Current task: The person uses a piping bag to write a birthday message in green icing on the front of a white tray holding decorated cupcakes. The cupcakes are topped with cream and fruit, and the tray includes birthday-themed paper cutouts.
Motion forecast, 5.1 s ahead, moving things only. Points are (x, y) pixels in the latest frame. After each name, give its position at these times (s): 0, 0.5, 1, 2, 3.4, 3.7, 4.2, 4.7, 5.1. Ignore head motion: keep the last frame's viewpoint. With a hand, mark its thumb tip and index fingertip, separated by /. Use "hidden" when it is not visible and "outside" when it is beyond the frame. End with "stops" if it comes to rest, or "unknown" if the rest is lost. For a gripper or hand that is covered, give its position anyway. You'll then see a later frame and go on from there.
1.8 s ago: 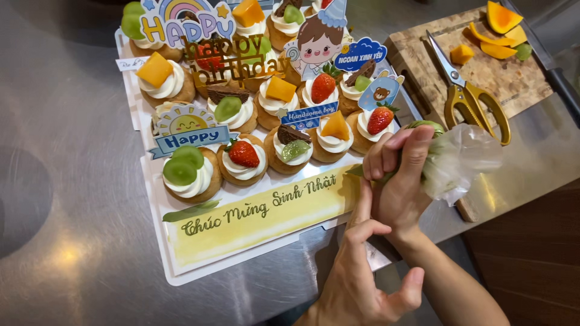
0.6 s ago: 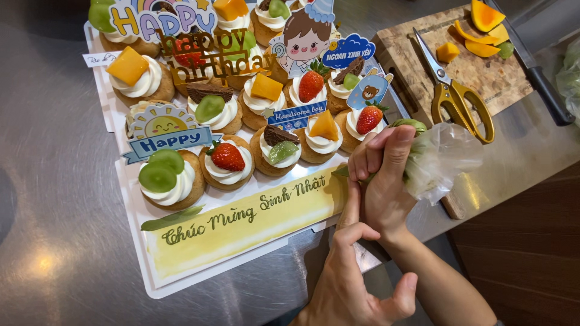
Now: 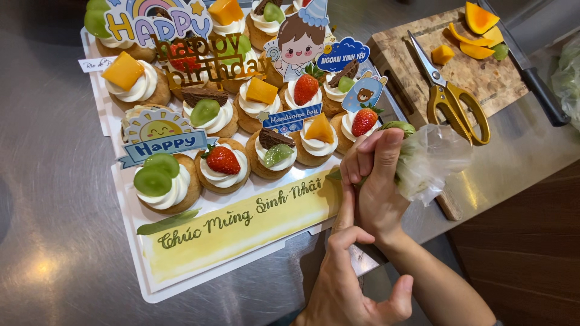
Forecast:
left hand: (405, 275)/(370, 241) (408, 276)/(372, 243) (411, 276)/(373, 242) (411, 275)/(372, 237) (410, 275)/(369, 247) (410, 275)/(369, 250) (416, 274)/(371, 251) stops
right hand: (398, 133)/(366, 153) (402, 133)/(368, 153) (407, 132)/(372, 150) (406, 132)/(370, 148) (404, 130)/(372, 153) (407, 130)/(373, 153) stops

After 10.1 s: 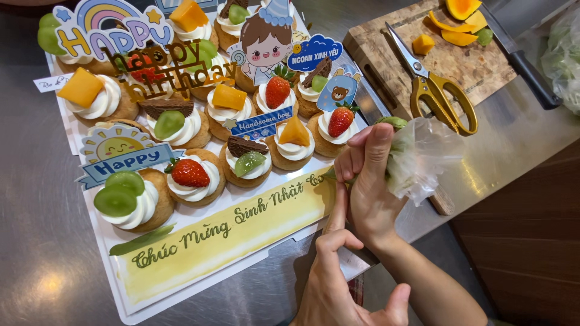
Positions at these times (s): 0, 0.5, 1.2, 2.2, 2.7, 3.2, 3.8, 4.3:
left hand: (408, 285)/(357, 249) (405, 289)/(359, 250) (411, 289)/(364, 247) (412, 291)/(361, 251) (412, 290)/(364, 248) (413, 292)/(363, 249) (414, 290)/(364, 249) (419, 291)/(365, 251)
right hand: (388, 129)/(355, 148) (393, 128)/(360, 147) (395, 125)/(361, 145) (397, 127)/(362, 148) stops

